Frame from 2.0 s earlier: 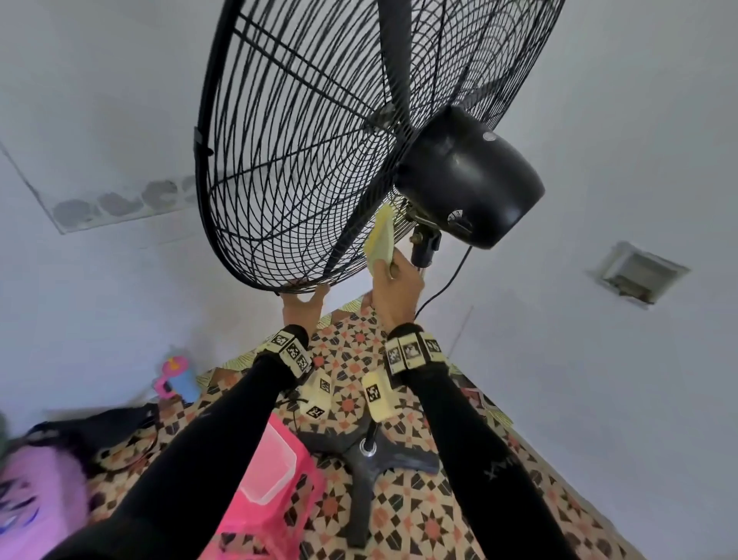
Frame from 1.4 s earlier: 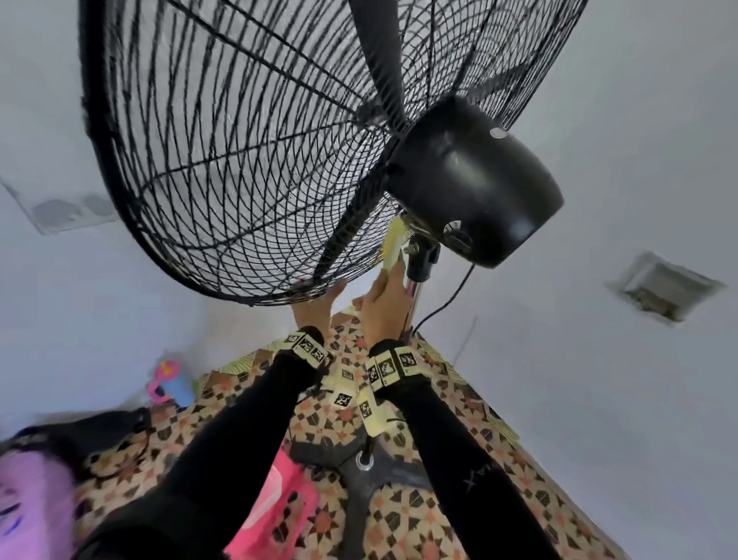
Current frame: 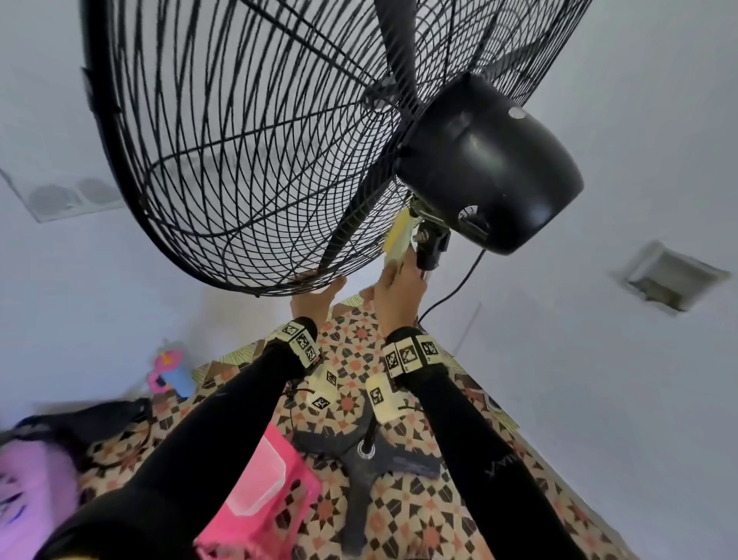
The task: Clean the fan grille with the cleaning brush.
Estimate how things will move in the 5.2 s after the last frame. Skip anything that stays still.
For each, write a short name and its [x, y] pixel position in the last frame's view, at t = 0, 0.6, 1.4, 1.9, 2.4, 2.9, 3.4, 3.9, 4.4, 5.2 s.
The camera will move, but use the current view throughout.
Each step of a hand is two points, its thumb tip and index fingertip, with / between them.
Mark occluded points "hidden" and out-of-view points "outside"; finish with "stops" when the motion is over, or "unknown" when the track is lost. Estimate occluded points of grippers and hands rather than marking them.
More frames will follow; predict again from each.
yellow cleaning brush: [399, 239] [379, 275] [392, 257] [369, 280] [378, 279] [387, 278] [369, 287] [370, 282] [374, 225] [565, 11]
black pedestal fan: [395, 121] [384, 123] [387, 123] [384, 121] [387, 121] [387, 121] [389, 120] [394, 119] [396, 121] [390, 90]
left hand: [343, 277]/[319, 280] [344, 278]/[325, 284] [345, 276]/[324, 284] [343, 278]/[320, 284] [346, 277]/[324, 288] [344, 279]/[327, 288] [346, 278]/[327, 284] [346, 277]/[328, 283] [384, 224]/[387, 249] [565, 45]/[517, 84]
right hand: [397, 263]/[401, 248] [369, 294]/[371, 290] [376, 276]/[373, 282] [358, 295]/[362, 296] [366, 297]/[370, 298] [376, 292]/[376, 296] [361, 303]/[367, 303] [362, 298]/[366, 302] [361, 274]/[362, 253] [567, 50]/[569, 31]

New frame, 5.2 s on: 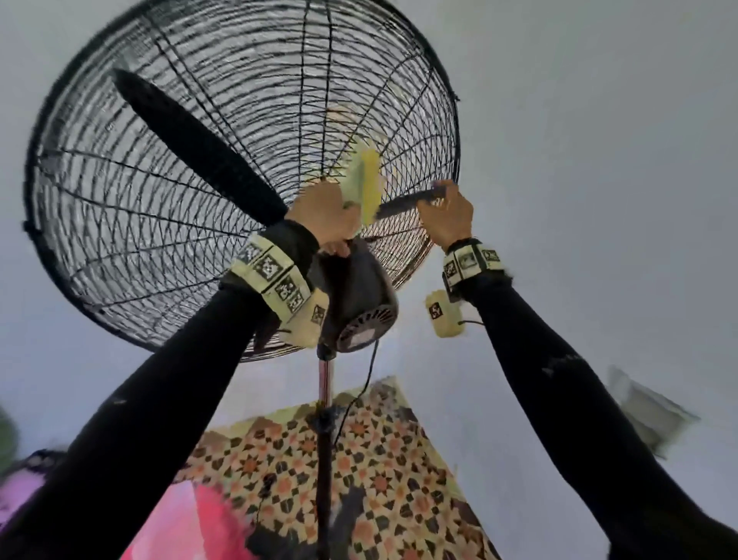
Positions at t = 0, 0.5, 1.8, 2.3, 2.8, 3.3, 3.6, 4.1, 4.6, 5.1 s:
yellow cleaning brush: [361, 186] [387, 214] [372, 291] [384, 345] [374, 383] [372, 371] [400, 385] [404, 392] [416, 397] [412, 395]
black pedestal fan: [309, 219] [304, 221] [345, 247] [350, 248] [361, 242] [360, 236] stops
left hand: [360, 206]/[342, 226] [385, 223]/[369, 244] [355, 305]/[336, 308] [372, 361]/[356, 364] [369, 400]/[357, 395] [378, 389]/[369, 391] [412, 402]/[405, 399] [405, 408]/[401, 414] [422, 416]/[411, 411] [412, 414]/[407, 400]
right hand: [422, 201]/[431, 187] [440, 149]/[466, 136] [484, 222]/[581, 222] [506, 266]/[591, 248] [480, 354]/[529, 345] [447, 365]/[488, 362] stops

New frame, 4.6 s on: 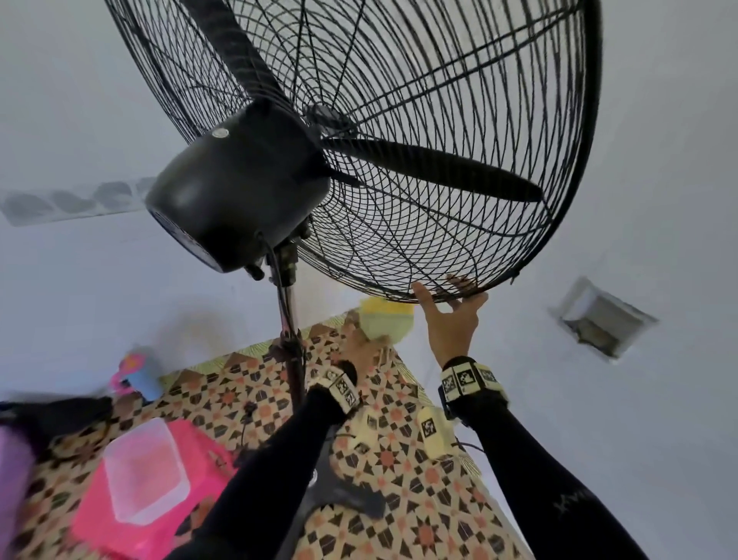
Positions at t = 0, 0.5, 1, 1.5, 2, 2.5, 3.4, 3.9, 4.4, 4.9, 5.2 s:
yellow cleaning brush: [385, 320] [381, 319] [372, 315] [361, 311] [338, 301] [341, 300] [335, 291] [324, 291] [329, 290] [325, 284] [346, 295]
left hand: [391, 338]/[380, 334] [381, 337]/[375, 324] [357, 332]/[357, 319] [350, 329]/[348, 317] [333, 321]/[328, 307] [330, 312]/[328, 294] [325, 306]/[318, 288] [324, 312]/[311, 292] [318, 304]/[313, 284] [313, 294]/[312, 274] [325, 309]/[328, 287]
right hand: [417, 285]/[459, 284] [416, 283]/[458, 283] [414, 286]/[460, 285] [413, 285]/[460, 286] [413, 286]/[459, 285] [414, 287]/[461, 287] [414, 286]/[460, 285] [415, 288]/[465, 291] [409, 295]/[457, 304] [408, 299]/[457, 308] [408, 302]/[459, 310]

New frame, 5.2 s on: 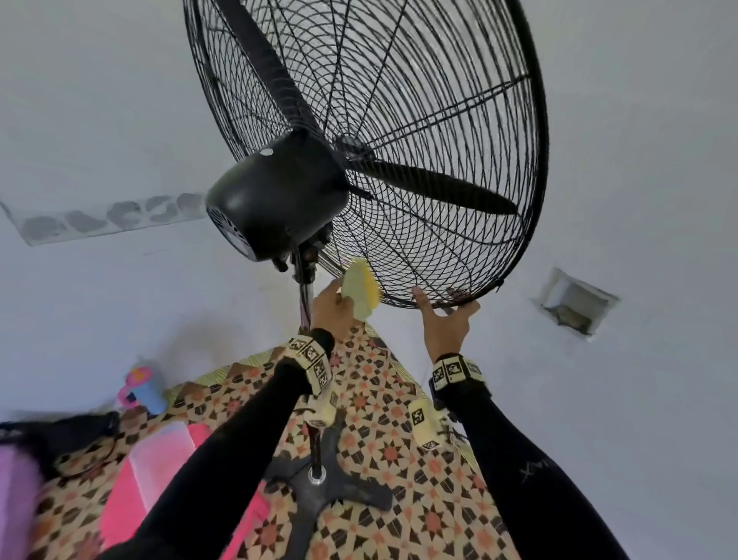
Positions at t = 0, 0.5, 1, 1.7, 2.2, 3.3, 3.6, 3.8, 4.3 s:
yellow cleaning brush: [360, 289] [352, 278] [340, 272] [348, 261] [334, 255] [347, 248] [339, 248] [345, 253] [349, 266]
left hand: [343, 301]/[343, 283] [343, 290]/[338, 272] [330, 282]/[326, 265] [336, 275]/[334, 253] [325, 266]/[322, 252] [343, 259]/[339, 243] [332, 258]/[325, 240] [331, 262]/[325, 243] [332, 272]/[329, 242]

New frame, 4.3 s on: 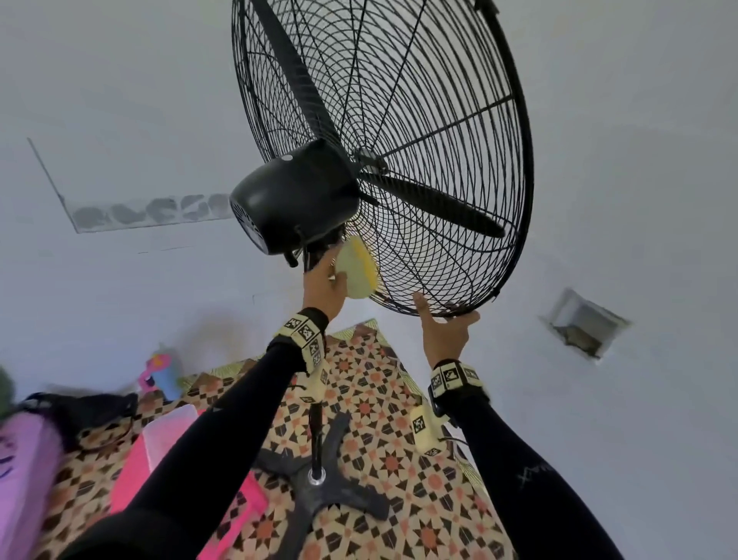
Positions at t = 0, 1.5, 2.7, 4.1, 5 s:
yellow cleaning brush: [356, 268] [364, 279] [392, 323] [367, 308] [393, 327]
black pedestal fan: [353, 172] [356, 174] [355, 173] [369, 180] [370, 178]
left hand: [341, 272]/[340, 244] [354, 281]/[347, 259] [384, 338]/[377, 327] [360, 326]/[339, 296] [382, 345]/[371, 339]
right hand: [418, 294]/[468, 306] [419, 295]/[470, 307] [434, 296]/[469, 288] [436, 301]/[473, 295] [436, 304]/[471, 297]

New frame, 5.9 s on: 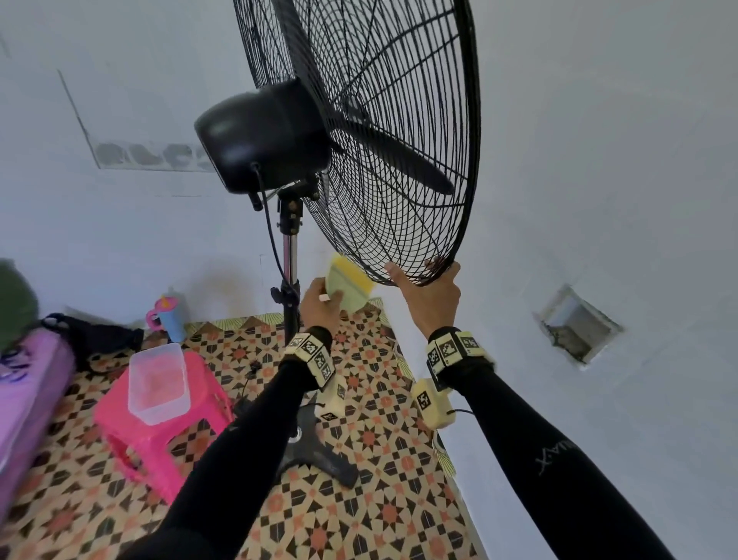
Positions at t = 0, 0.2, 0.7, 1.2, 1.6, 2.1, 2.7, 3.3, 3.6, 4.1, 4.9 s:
yellow cleaning brush: [348, 284] [346, 257] [329, 205] [337, 198] [332, 199] [333, 190] [330, 228] [336, 212] [324, 215] [327, 224] [329, 231]
black pedestal fan: [336, 122] [337, 122] [327, 115] [311, 107] [309, 108] [310, 108] [302, 107] [311, 109] [306, 108] stops
left hand: [338, 291]/[330, 286] [329, 257]/[315, 245] [316, 201]/[317, 196] [318, 194]/[324, 184] [314, 194]/[321, 184] [311, 195]/[314, 182] [313, 226]/[317, 217] [315, 216]/[320, 201] [311, 218]/[311, 203] [318, 230]/[316, 210] [312, 241]/[311, 225]
right hand: [392, 269]/[436, 266] [394, 266]/[436, 266] [400, 250]/[445, 250] [422, 179]/[478, 189] [409, 187]/[469, 197] [410, 187]/[468, 198] [401, 189]/[461, 199] [410, 190]/[467, 202] [404, 188]/[464, 199] [403, 190]/[463, 201] [400, 191]/[459, 204]

